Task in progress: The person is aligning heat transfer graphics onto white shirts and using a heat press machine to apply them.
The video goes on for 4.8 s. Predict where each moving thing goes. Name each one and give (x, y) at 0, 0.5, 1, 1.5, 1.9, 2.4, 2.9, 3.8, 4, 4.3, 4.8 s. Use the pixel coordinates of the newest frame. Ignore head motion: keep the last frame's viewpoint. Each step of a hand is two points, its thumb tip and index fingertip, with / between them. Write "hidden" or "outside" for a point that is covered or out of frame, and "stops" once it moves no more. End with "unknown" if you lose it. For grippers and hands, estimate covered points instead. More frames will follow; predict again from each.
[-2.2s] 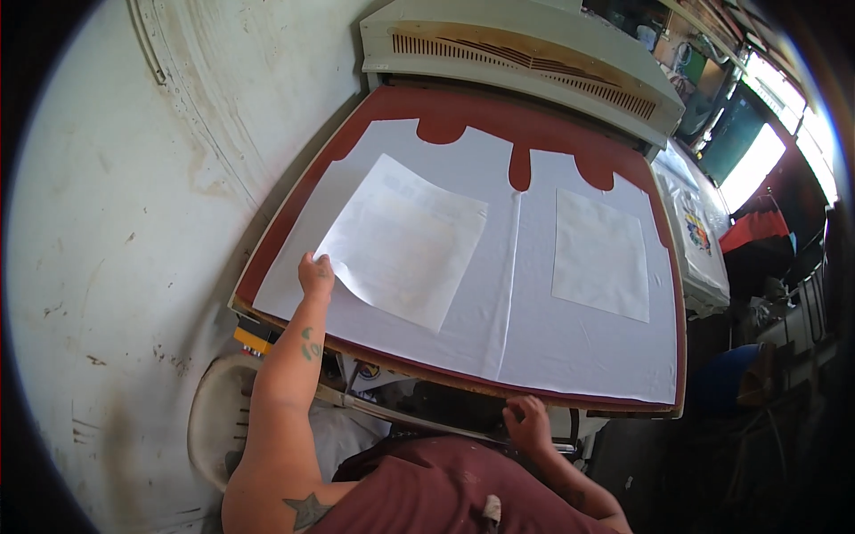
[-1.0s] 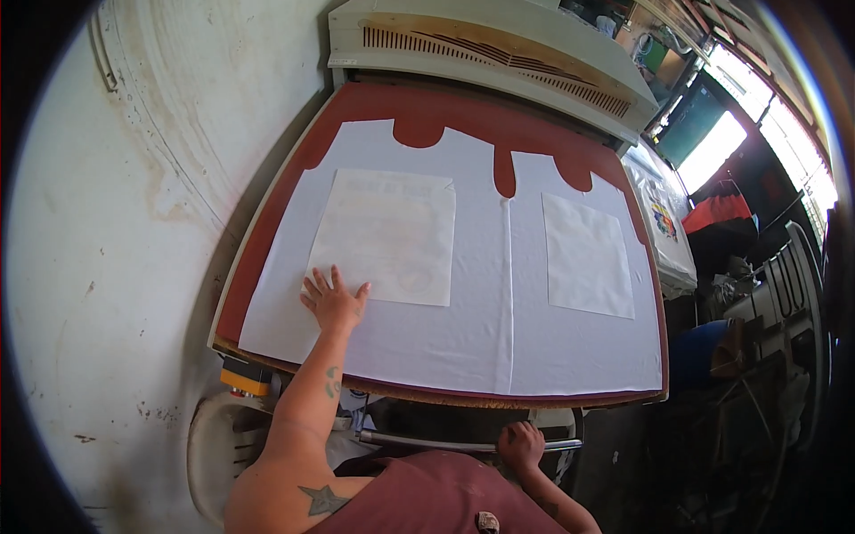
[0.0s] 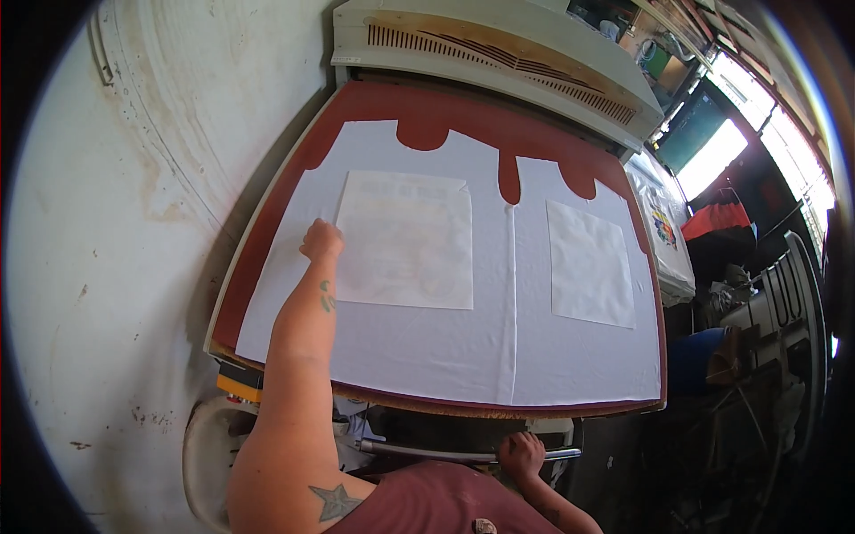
left hand: (335, 231)/(326, 229) (340, 222)/(336, 222) (344, 216)/(340, 216) (367, 213)/(355, 203) (417, 251)/(399, 222) (423, 261)/(408, 231) (256, 373)/(240, 380) (257, 351)/(251, 366) (253, 350)/(247, 367) (252, 352)/(246, 368) (255, 358)/(251, 372)
right hand: (508, 441)/(512, 443) (511, 442)/(514, 445) (511, 443)/(514, 446) (512, 446)/(514, 448) (510, 444)/(515, 448) (511, 443)/(514, 445) (496, 442)/(507, 440) (490, 451)/(498, 431) stops

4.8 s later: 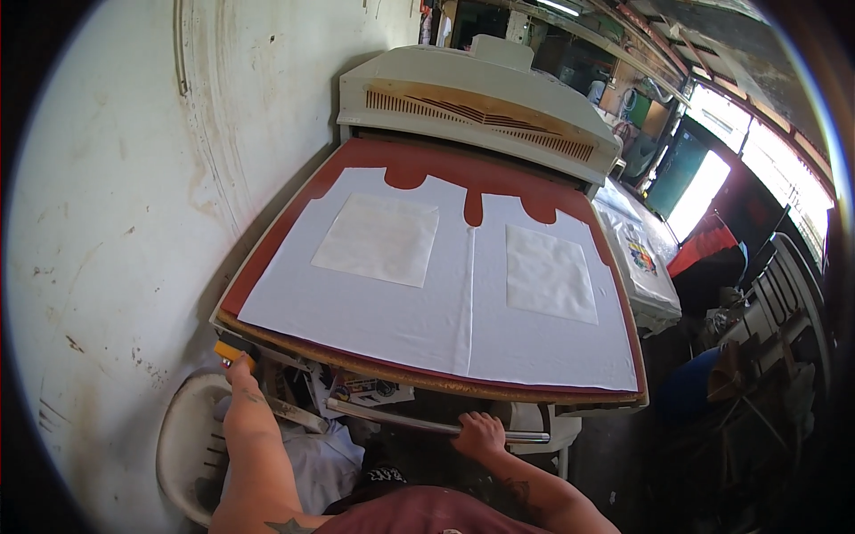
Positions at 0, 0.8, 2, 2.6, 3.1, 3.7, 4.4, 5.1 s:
large white transfer paper sheet: (378, 239) (392, 231) (413, 179) (422, 148) hidden hidden hidden hidden
red padded heat press tray with metal handle: (441, 266) (457, 261) (468, 212) (463, 183) (469, 171) (464, 166) (462, 156) (461, 157)
left hand: (253, 347)/(247, 363) (244, 349)/(242, 364) (235, 363)/(239, 373) (226, 381)/(226, 386) (234, 382)/(237, 386) unknown
right hand: (462, 437)/(470, 422) (459, 430)/(468, 419) (473, 324)/(480, 313) (479, 245)/(483, 238) (487, 205)/(491, 204) (493, 177)/(496, 176) (483, 175)/(489, 163) (425, 380)/(419, 377)

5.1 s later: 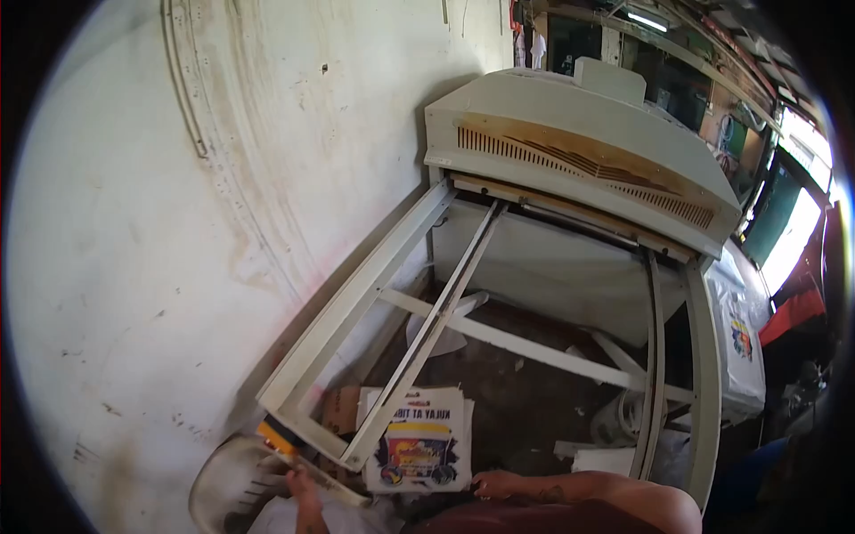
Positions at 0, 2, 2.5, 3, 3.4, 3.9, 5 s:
white shirt fabric piece: (314, 518) (314, 518) (314, 518) (314, 518) outside outside outside

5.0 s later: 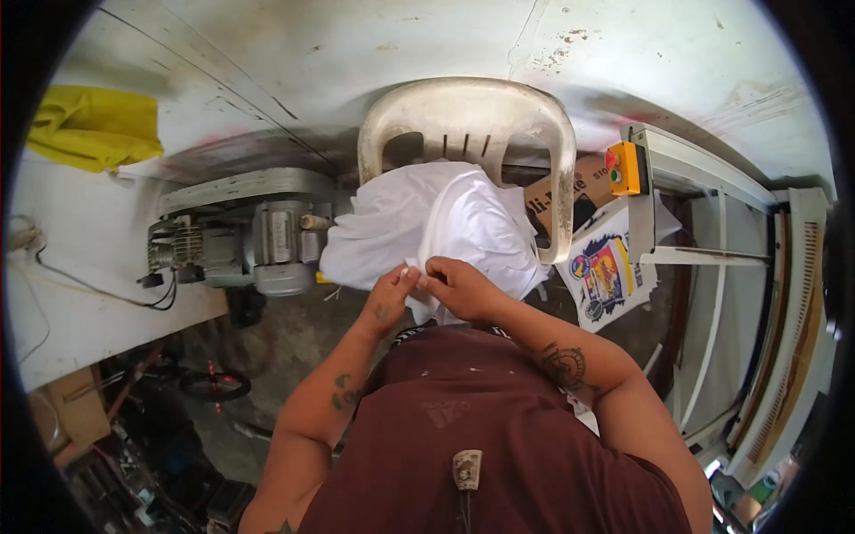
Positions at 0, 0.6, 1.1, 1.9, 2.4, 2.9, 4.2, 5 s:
white shirt fabric piece: (461, 234) (465, 248) (444, 278) (390, 320) (425, 338) (370, 193) (415, 172) (454, 222)
left hand: (418, 272)/(430, 277) (407, 288)/(416, 272) (295, 358)/(335, 308) (192, 377)/(182, 375) (355, 396)/(350, 382) (143, 351)/(134, 340) (99, 278)/(90, 260) (325, 418)/(322, 407)
right hand: (423, 283)/(433, 286) (422, 293)/(433, 295) (438, 291)/(431, 285) (575, 246)/(560, 241) (461, 386)/(455, 376) (694, 404)/(711, 407) (659, 407)/(672, 391) (527, 275)/(524, 278)

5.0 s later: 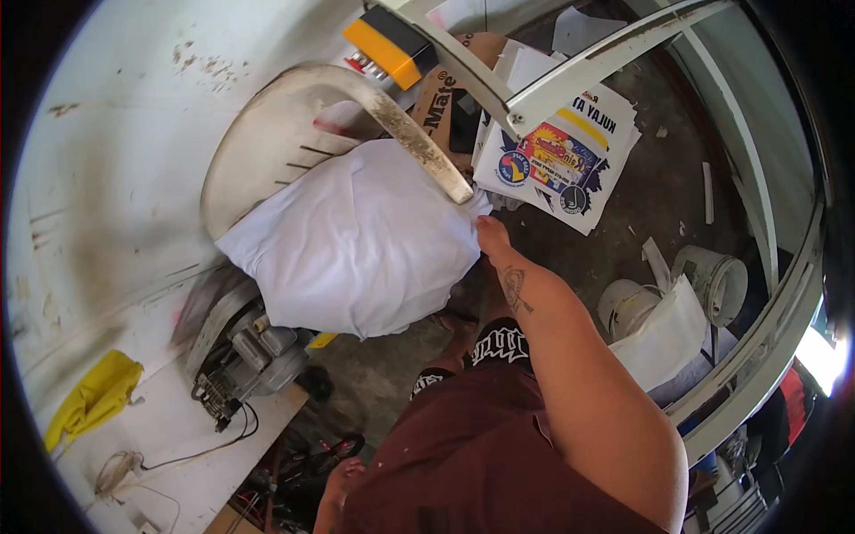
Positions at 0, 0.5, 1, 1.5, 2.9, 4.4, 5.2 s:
narrow printed transfer paper strip: (481, 211) (463, 230) (290, 362) (266, 419) (264, 443) (261, 452) (254, 443)
left hand: (358, 467)/(356, 457) (343, 396)/(339, 378) (298, 352)/(317, 341) (266, 423)/(282, 417) (236, 436)/(246, 437) (280, 446)/(286, 436) (307, 442)/(296, 429)
right hand: (475, 220)/(478, 222) (476, 239)/(481, 237) (351, 413)/(348, 391) (351, 443)/(353, 427) (350, 457)/(357, 450) (322, 476)/(309, 466) (320, 464)/(312, 464)

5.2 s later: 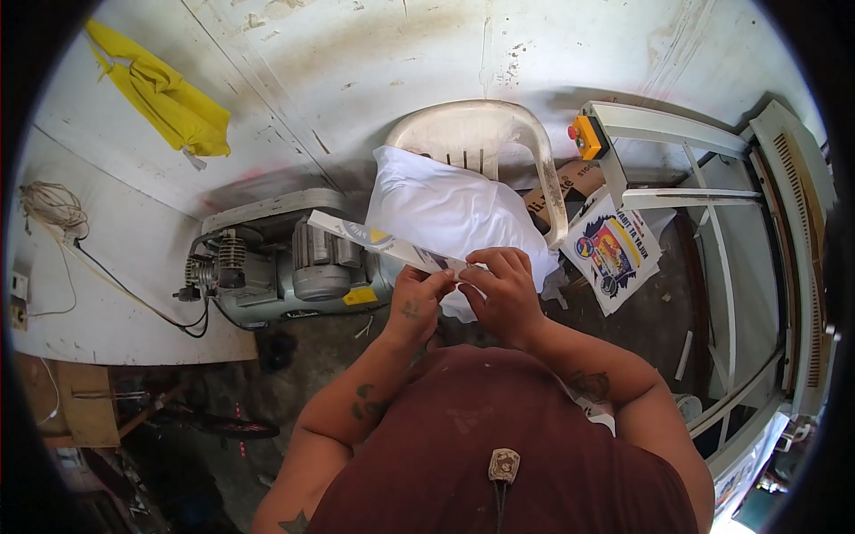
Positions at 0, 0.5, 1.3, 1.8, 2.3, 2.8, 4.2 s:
narrow printed transfer paper strip: (390, 246) (388, 248) (365, 242) (382, 238) (401, 239) (415, 271) (378, 252)
left hand: (451, 273)/(449, 259) (444, 267)/(446, 256) (323, 218)/(357, 241) (370, 219)/(399, 241) (441, 269)/(439, 258) (399, 243)/(416, 249) (370, 230)/(393, 258)
right hand: (470, 286)/(469, 278) (476, 281)/(474, 272) (454, 291)/(461, 284) (441, 287)/(441, 279) (457, 282)/(463, 268) (450, 299)/(444, 302) (456, 307)/(457, 302)

